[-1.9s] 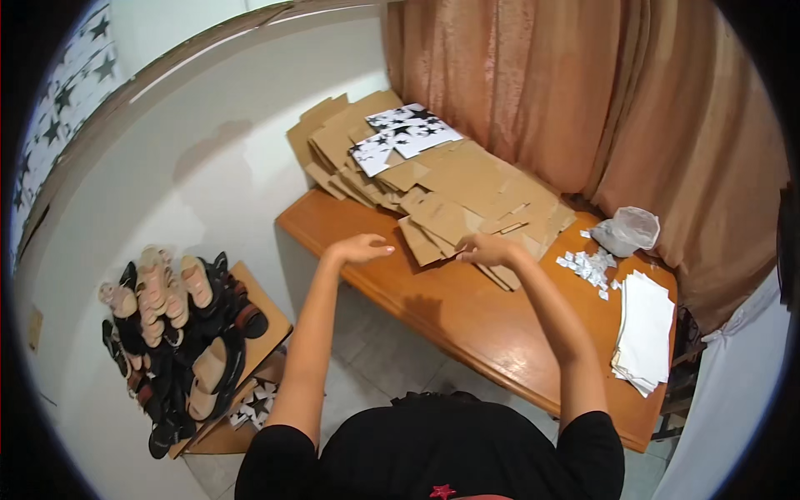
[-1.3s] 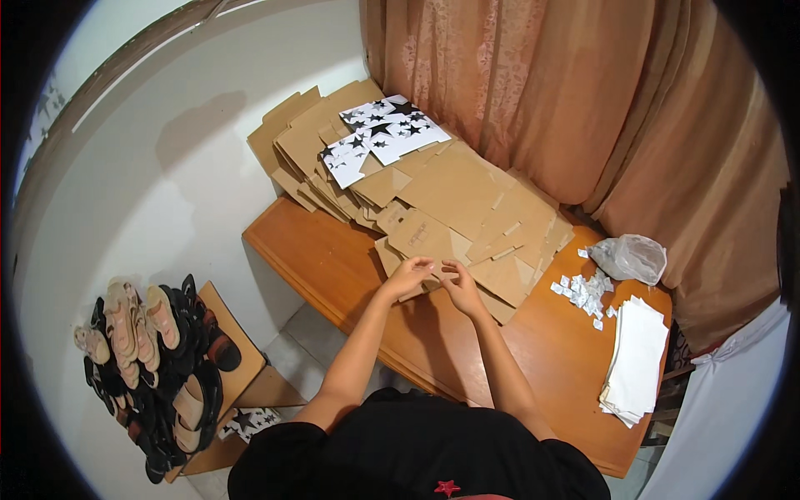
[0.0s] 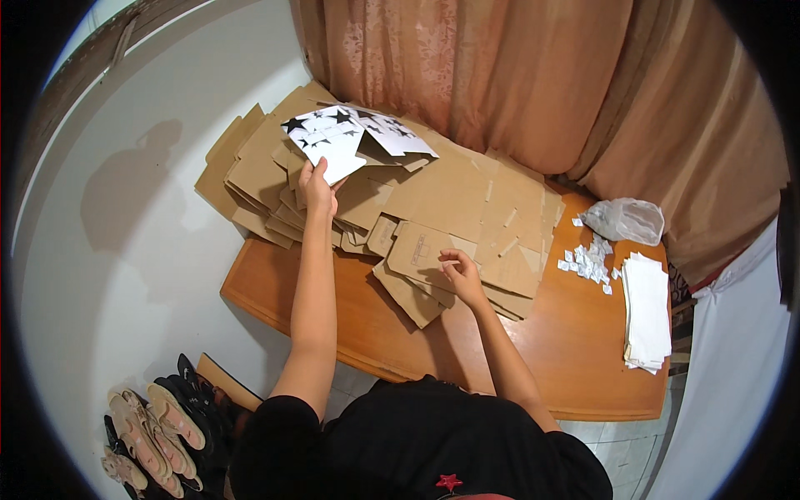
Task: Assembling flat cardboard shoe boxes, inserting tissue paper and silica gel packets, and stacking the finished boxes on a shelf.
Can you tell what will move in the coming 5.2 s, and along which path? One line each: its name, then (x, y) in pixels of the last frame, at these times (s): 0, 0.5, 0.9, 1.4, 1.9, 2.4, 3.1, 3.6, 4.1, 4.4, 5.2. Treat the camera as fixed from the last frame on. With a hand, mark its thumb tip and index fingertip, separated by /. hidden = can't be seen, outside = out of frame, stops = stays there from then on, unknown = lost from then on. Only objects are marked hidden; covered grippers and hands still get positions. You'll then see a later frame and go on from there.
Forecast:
white shoe box with black stars: (352, 137) (543, 200) (613, 319) (617, 361) (609, 361) (601, 356) (600, 359) (603, 360) (602, 360) (600, 357) (597, 355)
left hand: (322, 159)/(323, 153) (428, 218)/(434, 209) (525, 319)/(533, 312) (537, 376)/(527, 345) (536, 338)/(534, 333) (514, 324)/(512, 312) (549, 391)/(534, 330) (550, 389)/(535, 335) (557, 386)/(548, 332) (574, 385)/(576, 338) (579, 381)/(571, 343)
right hand: (444, 263)/(442, 253) (590, 291)/(598, 275) (636, 349)/(642, 338) (630, 386)/(640, 362) (637, 368)/(649, 355) (636, 363)/(641, 354) (611, 354)/(622, 338) (614, 350)/(630, 324) (606, 367)/(613, 343) (614, 360)/(629, 341) (601, 347)/(619, 328)

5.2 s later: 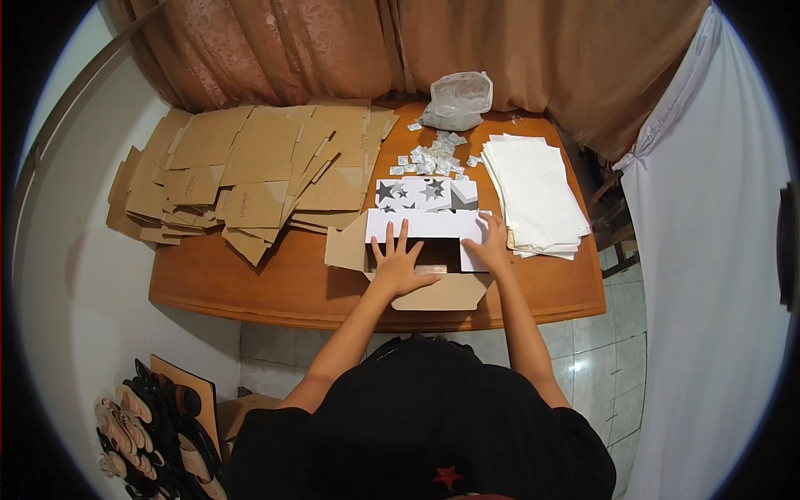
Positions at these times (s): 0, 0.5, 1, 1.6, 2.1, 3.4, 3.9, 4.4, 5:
white shoe box with black stars: (426, 245) (427, 244) (422, 241) (423, 246) (425, 245) (429, 236) (431, 238) (407, 181) (426, 217)
left hand: (438, 282)/(420, 244) (438, 279)/(420, 242) (357, 246)/(328, 230) (426, 294)/(414, 265) (410, 323)/(414, 277) (396, 245)/(371, 222) (389, 269)/(375, 259) (431, 239)/(402, 206) (475, 281)/(485, 263)
right hand: (466, 241)/(482, 214) (460, 247)/(478, 217) (452, 245)/(476, 208) (454, 243)/(476, 210) (454, 245)/(479, 209) (459, 244)/(474, 214) (477, 229)/(498, 217) (464, 236)/(465, 228) (482, 225)/(486, 224)

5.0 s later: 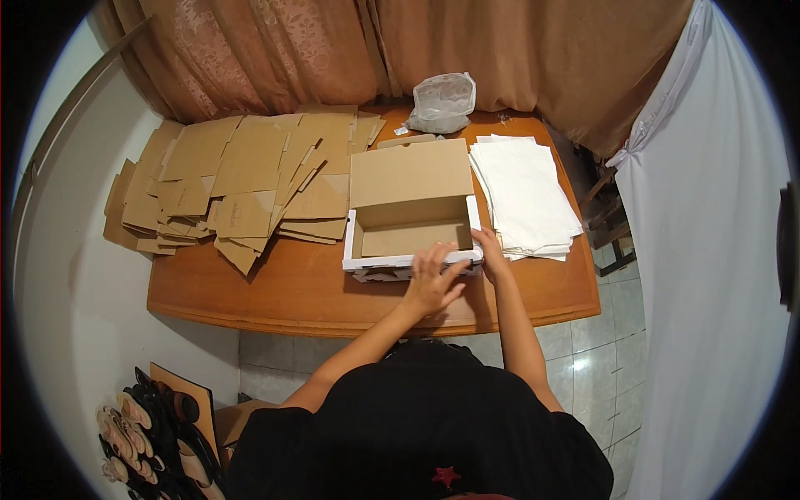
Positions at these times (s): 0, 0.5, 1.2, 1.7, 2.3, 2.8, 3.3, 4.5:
white tissue paper sheet: (525, 194) (525, 194) (527, 194) (528, 194) (527, 191) (517, 232) (456, 195) (414, 212)
left hand: (463, 286)/(471, 268) (459, 255)/(457, 233) (497, 234)/(497, 225) (495, 232)/(494, 229) (504, 221)/(497, 223) (492, 212)/(497, 212) (419, 211)/(425, 191) (438, 258)/(436, 250)
right hand: (471, 229)/(476, 227) (493, 247)/(504, 232) (505, 248)/(507, 246) (503, 250)/(505, 245) (527, 226)/(527, 230) (485, 272)/(489, 266) (458, 255)/(458, 242) (427, 215)/(428, 186)

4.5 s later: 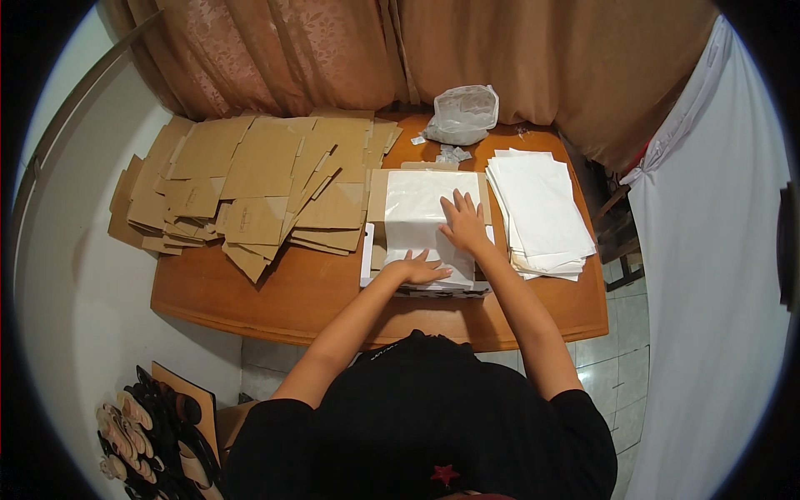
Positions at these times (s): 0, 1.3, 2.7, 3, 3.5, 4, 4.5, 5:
white tissue paper sheet: (429, 226) (425, 253) (423, 241) (424, 242) (422, 244) (422, 237) (419, 247) (417, 256)
small silica gel packet: hidden (459, 188) (419, 262) (419, 262) (419, 262) (419, 262) (419, 262) hidden
left hand: (452, 274)/(449, 265) (446, 236)/(442, 219) (400, 217)/(376, 200) (400, 220)/(376, 200) (399, 210)/(380, 197) (399, 211)/(383, 195) (378, 226)/(378, 215) (374, 234)/(373, 230)
right hand: (441, 229)/(444, 199) (454, 190)/(461, 183) (435, 263)/(438, 260) (437, 285)/(445, 281) (458, 215)/(478, 212) (469, 203)/(478, 193) (468, 225)/(470, 218) (472, 236)/(471, 234)

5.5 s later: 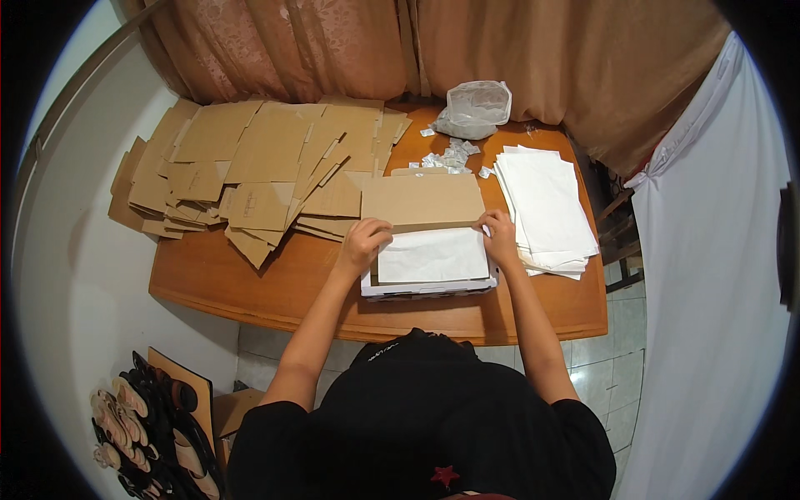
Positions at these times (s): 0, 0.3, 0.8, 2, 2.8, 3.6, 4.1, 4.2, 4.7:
white shoe box with black stars: (426, 242) (426, 242) (426, 242) (439, 251) (439, 231) stops
left hand: (384, 239)/(385, 238) (383, 238)/(384, 238) (381, 251)/(391, 246) (377, 247)/(355, 232) (434, 280)/(430, 258) (421, 281)/(430, 262) (420, 262)/(423, 247) (421, 262)/(423, 246) (427, 261)/(427, 251)
right hand: (482, 231)/(478, 228) (489, 228)/(483, 219) (448, 248)/(447, 233) (498, 241)/(501, 236) (464, 253)/(470, 236) (461, 262)/(462, 251) (449, 266)/(447, 260) (443, 265)/(441, 261) (442, 262)/(440, 255)

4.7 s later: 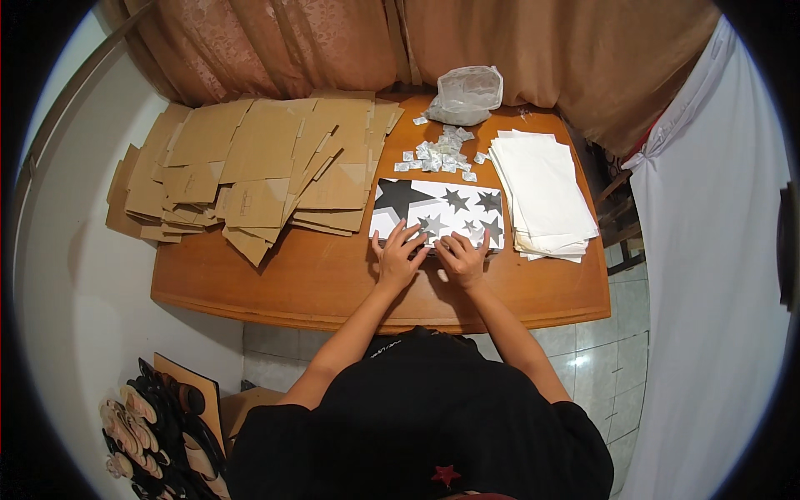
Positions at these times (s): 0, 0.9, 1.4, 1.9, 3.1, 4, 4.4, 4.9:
white shoe box with black stars: (436, 216) (432, 224) (418, 266) (275, 331) hidden hidden hidden hidden
left hand: (425, 248)/(425, 238) (421, 246)/(415, 246) (410, 304)/(392, 301) (293, 391)/(268, 364) unknown
right hand: (441, 249)/(439, 242) (470, 214)/(481, 193) (454, 289)/(450, 254) (364, 399)/(330, 330) unknown

